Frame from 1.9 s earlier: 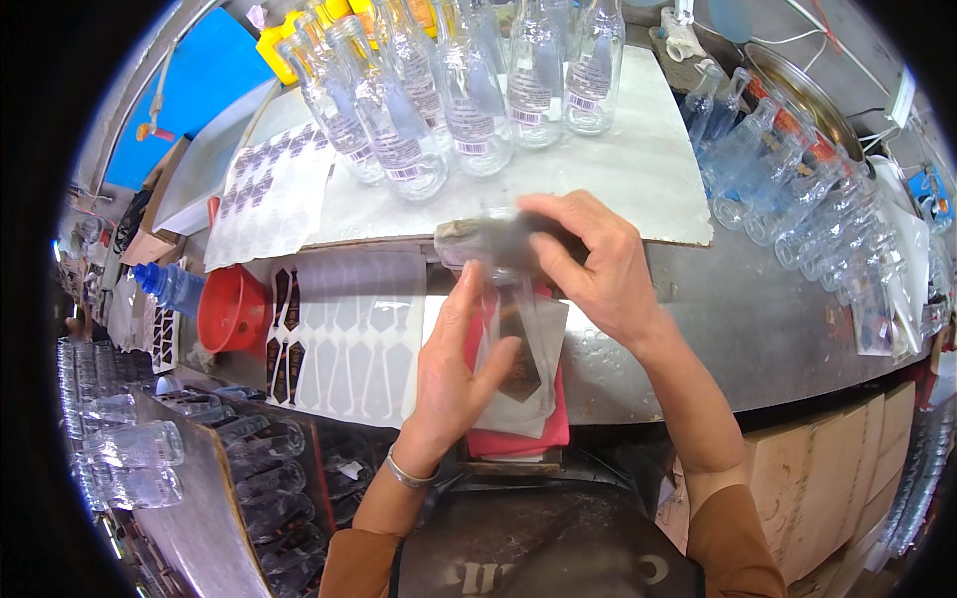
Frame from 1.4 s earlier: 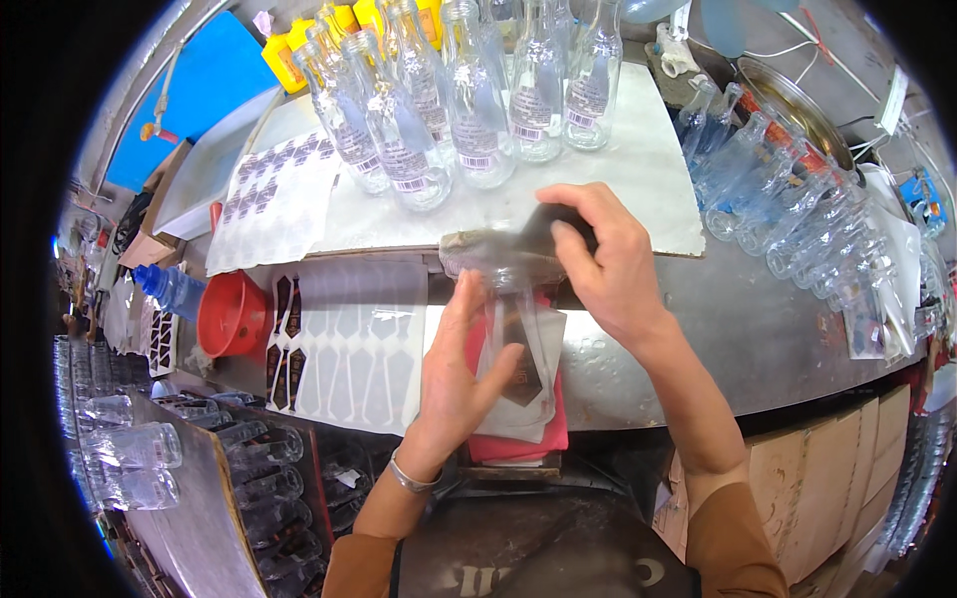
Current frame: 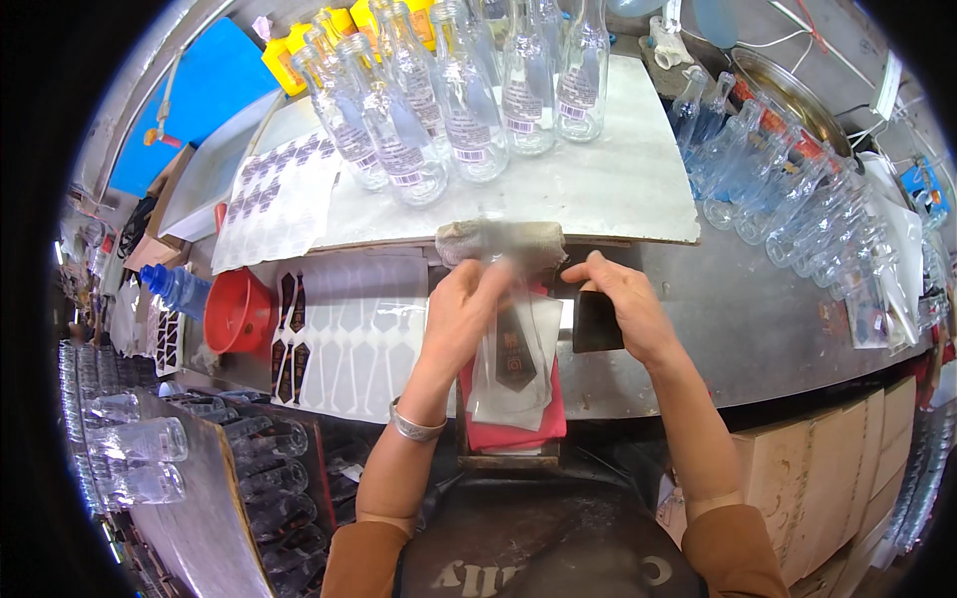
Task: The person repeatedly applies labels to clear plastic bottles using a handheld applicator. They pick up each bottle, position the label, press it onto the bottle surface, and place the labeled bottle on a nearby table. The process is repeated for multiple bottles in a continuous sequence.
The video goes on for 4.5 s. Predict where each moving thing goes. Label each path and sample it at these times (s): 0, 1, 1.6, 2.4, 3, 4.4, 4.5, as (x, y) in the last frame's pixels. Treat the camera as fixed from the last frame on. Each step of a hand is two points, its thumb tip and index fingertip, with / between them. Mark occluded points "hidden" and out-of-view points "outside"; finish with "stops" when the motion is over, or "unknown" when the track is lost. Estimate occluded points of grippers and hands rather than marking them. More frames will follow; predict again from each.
black scraper card: (597, 321) (496, 376) (524, 370) (494, 357) (544, 250) (621, 383) (615, 379)
left hand: (503, 256)/(502, 286) (526, 409)/(457, 325) (510, 410)/(448, 327) (515, 409)/(445, 333) (518, 408)/(448, 321) (298, 236)/(255, 226) (285, 210)/(251, 206)
right hand: (587, 256)/(565, 279) (515, 385)/(507, 375) (560, 391)/(550, 375) (525, 362)/(516, 346) (540, 290)/(536, 266) (600, 367)/(600, 343) (595, 362)/(597, 339)

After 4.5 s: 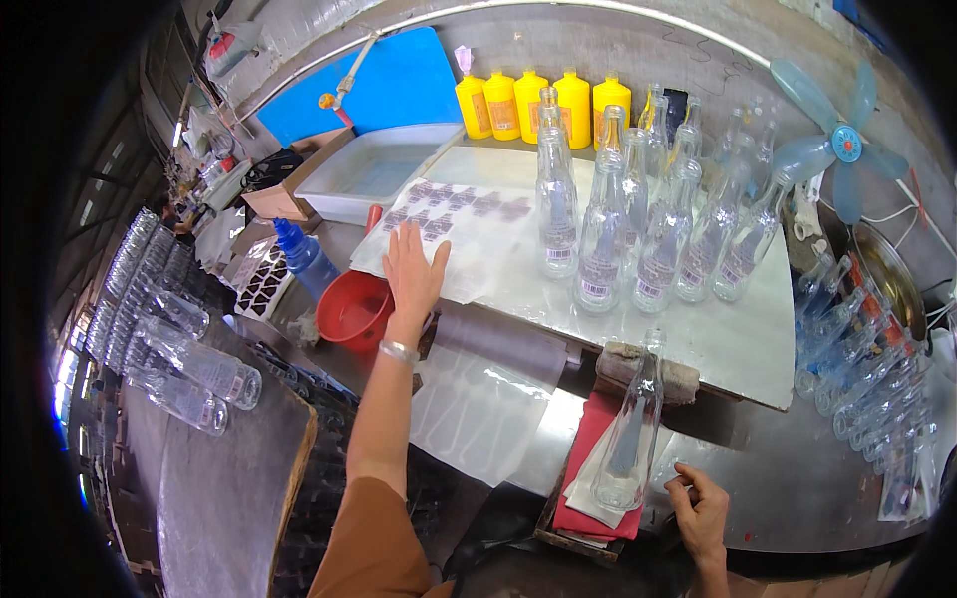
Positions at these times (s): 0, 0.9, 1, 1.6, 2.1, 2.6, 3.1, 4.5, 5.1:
black scraper card: (683, 505) hidden hidden (659, 505) (653, 501) (650, 503) (663, 502) (608, 448) (604, 522)
clear barcode label: hidden (440, 291) (486, 307) (629, 451) (624, 455) (625, 453) (630, 454) hidden (625, 454)
left hand: (449, 250)/(415, 229) (443, 305)/(444, 296) (485, 327)/(486, 313) (608, 463)/(634, 426) (608, 462)/(629, 420) (615, 460)/(634, 420) (616, 460)/(633, 419) (608, 509)/(577, 420) (598, 507)/(584, 418)
right hand: (674, 487)/(681, 468) (617, 518)/(652, 464) (618, 510)/(650, 462) (646, 485)/(660, 448) (635, 464)/(643, 434) (634, 460)/(641, 434) (665, 446)/(654, 434) (620, 441)/(626, 430) (626, 511)/(625, 495)

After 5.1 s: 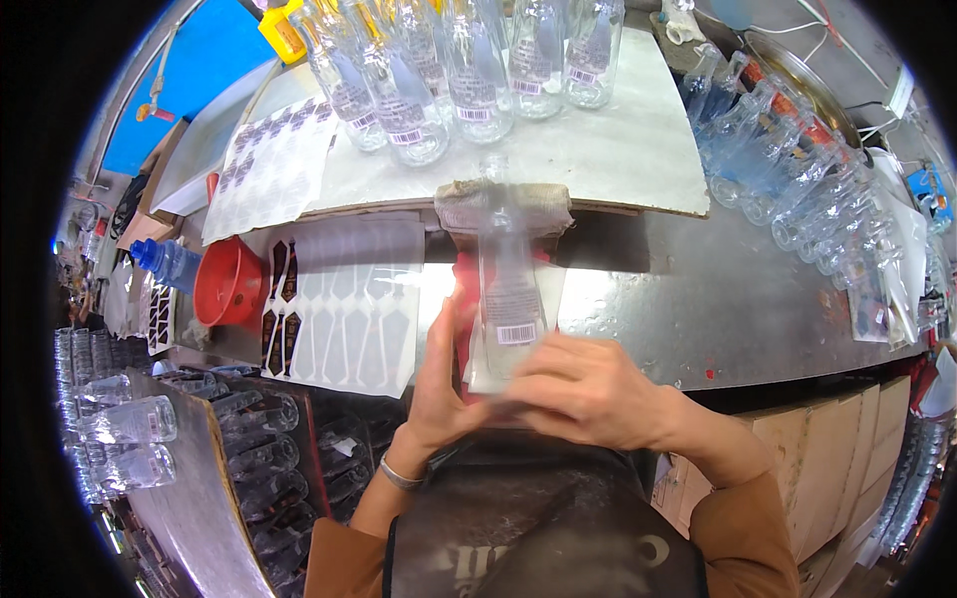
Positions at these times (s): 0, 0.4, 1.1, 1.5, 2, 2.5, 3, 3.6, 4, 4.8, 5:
clear bottle: (510, 287) (509, 278) (507, 281) (506, 280) (514, 278) (525, 282) (512, 279) (491, 285) (503, 283) (617, 246) (621, 83)
black scraper card: (508, 404) (574, 313) (555, 324) (556, 324) (566, 262) (464, 231) (494, 370) (577, 243) (530, 283) (707, 291) (700, 85)
clear barcode label: (513, 311) (516, 311) (514, 310) (513, 308) (520, 306) (536, 306) (517, 291) (493, 308) (505, 315) (594, 272) (605, 119)
left hand: (509, 383)/(444, 285) (507, 282)/(468, 235) (483, 277)/(474, 234) (477, 275)/(474, 237) (477, 293)/(476, 250) (526, 380)/(436, 284) (531, 379)/(458, 283) (509, 386)/(474, 285) (517, 382)/(476, 287) (505, 344)/(478, 260) (495, 329)/(477, 260)
right hand: (533, 381)/(519, 363) (577, 265)/(555, 270) (517, 268)/(523, 263) (518, 267)/(521, 264) (568, 253)/(562, 231) (499, 264)/(494, 252) (532, 349)/(523, 341) (578, 264)/(574, 237) (563, 304)/(545, 265) (658, 151)/(651, 138) outside

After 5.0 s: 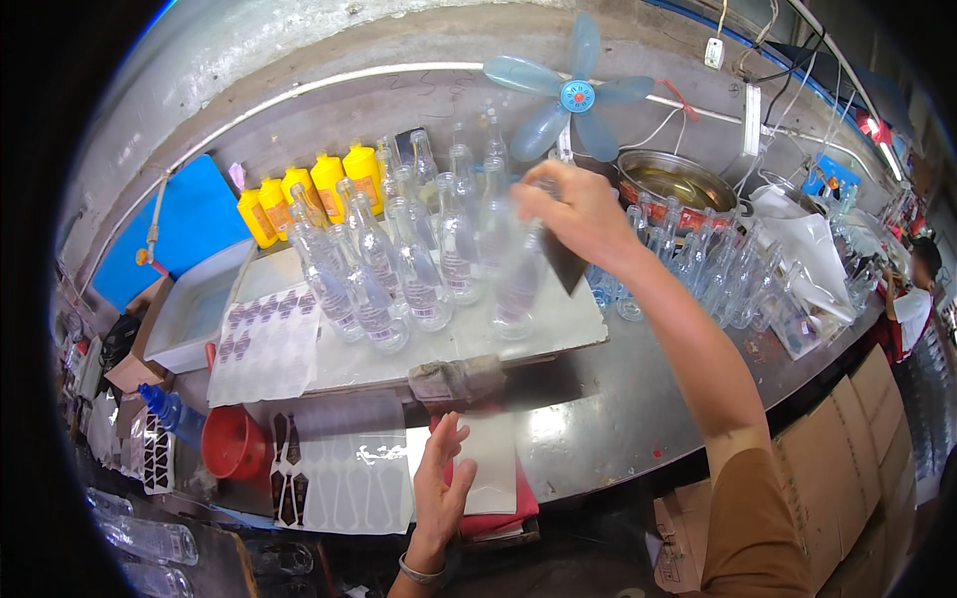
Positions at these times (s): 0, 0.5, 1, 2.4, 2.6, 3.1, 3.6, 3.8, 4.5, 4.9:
clear bottle: (517, 274) (501, 260) stops
black scraper card: (564, 260) (625, 282) (672, 299) (589, 490) (593, 495) (597, 501) (584, 507) (589, 505) (581, 502) (536, 489)
clear barcode label: (513, 302) (498, 280) stops
dark tie-shaped label: (293, 441) (293, 441) (293, 441) (300, 429) (345, 469) (357, 484) (351, 506) (351, 509) (477, 442) (475, 439)
left hand: (472, 462)/(449, 415) (467, 458)/(458, 421) (490, 470)/(482, 432) (348, 452)/(310, 440) (410, 503)/(368, 477) (400, 540)/(364, 504) (361, 534)/(357, 517) (357, 535)/(354, 527) (488, 485)/(482, 472) (481, 456)/(467, 410)
right hand: (520, 193)/(527, 193) (549, 177)/(561, 160) (651, 250)/(660, 232) (565, 453)/(558, 434) (566, 454)/(559, 439) (568, 460)/(560, 449) (555, 476)/(551, 463) (560, 474)/(556, 461) (548, 461)/(540, 446) (490, 454)/(491, 410)

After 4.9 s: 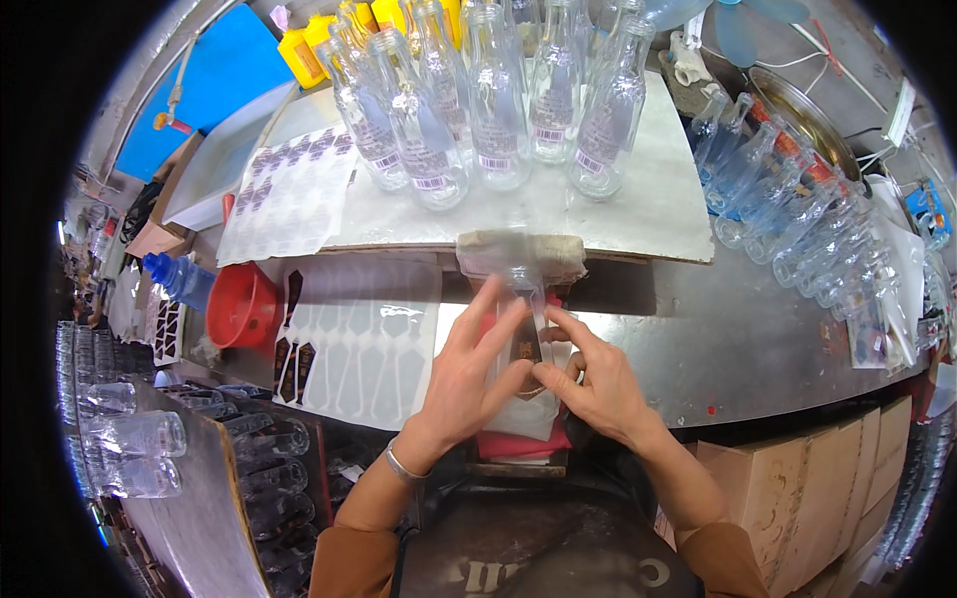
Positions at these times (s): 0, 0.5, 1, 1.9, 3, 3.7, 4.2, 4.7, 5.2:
black scraper card: (580, 423) (577, 422) (576, 428) (577, 431) (582, 359) (582, 360) (578, 436) (576, 440) (602, 392)
dark tie-shaped label: (526, 350) (521, 330) (523, 339) (527, 370) (513, 355) (528, 353) (541, 363) stops
left hand: (524, 365)/(522, 304) (518, 353)/(517, 292) (527, 349)/(528, 289) (513, 376)/(501, 319) (527, 317)/(509, 283) (518, 294)/(507, 281) stops
right hand: (537, 366)/(550, 308) (538, 380)/(553, 313) (537, 380)/(555, 316) (543, 375)/(552, 330) (528, 284)/(546, 298) (538, 286)/(537, 301) (531, 383)/(549, 328) (530, 388)/(550, 330) (598, 323)/(582, 317)

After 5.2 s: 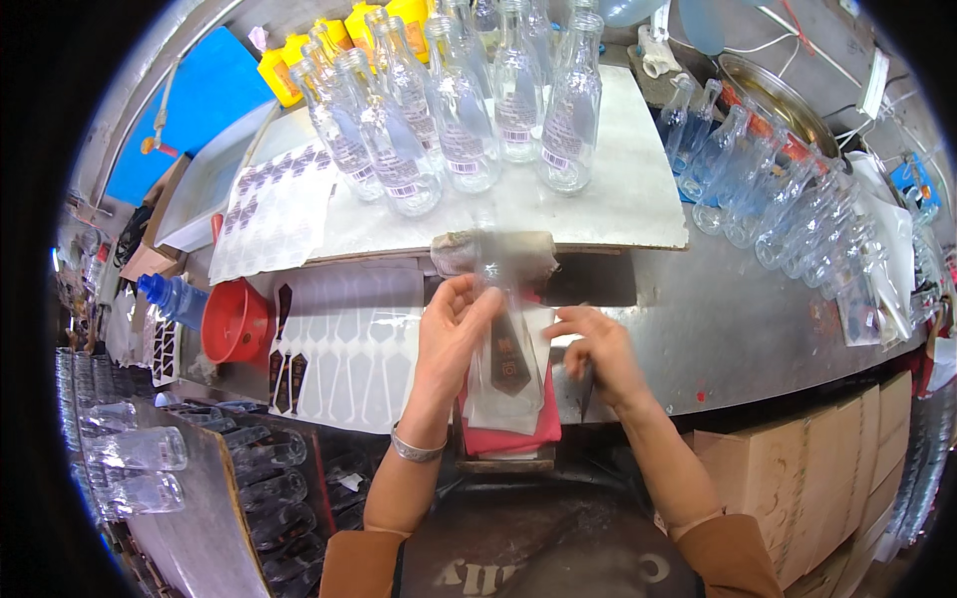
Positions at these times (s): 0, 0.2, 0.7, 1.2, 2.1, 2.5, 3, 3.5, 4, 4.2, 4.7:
black scraper card: (586, 384) (589, 316) (529, 242) (560, 303) (586, 312) (502, 267) (516, 285) (504, 411) (539, 413) (576, 422) (567, 422)
left hand: (494, 291)/(485, 280) (497, 294)/(487, 278) (502, 296)/(489, 280) (485, 280)/(487, 280) (472, 296)/(471, 282) (506, 378)/(473, 312) (502, 376)/(477, 316) (487, 406)/(458, 327) (467, 347)/(454, 301) (490, 327)/(472, 286) (496, 357)/(472, 301)
right hand: (577, 316)/(563, 312) (596, 287)/(590, 277) (526, 247)/(513, 216) (552, 259)/(536, 257) (575, 268)/(557, 257) (516, 267)/(495, 236) (522, 288)/(503, 256) (535, 431)/(502, 425) (560, 409)/(546, 399) (540, 364)/(539, 352) (524, 374)/(530, 350)

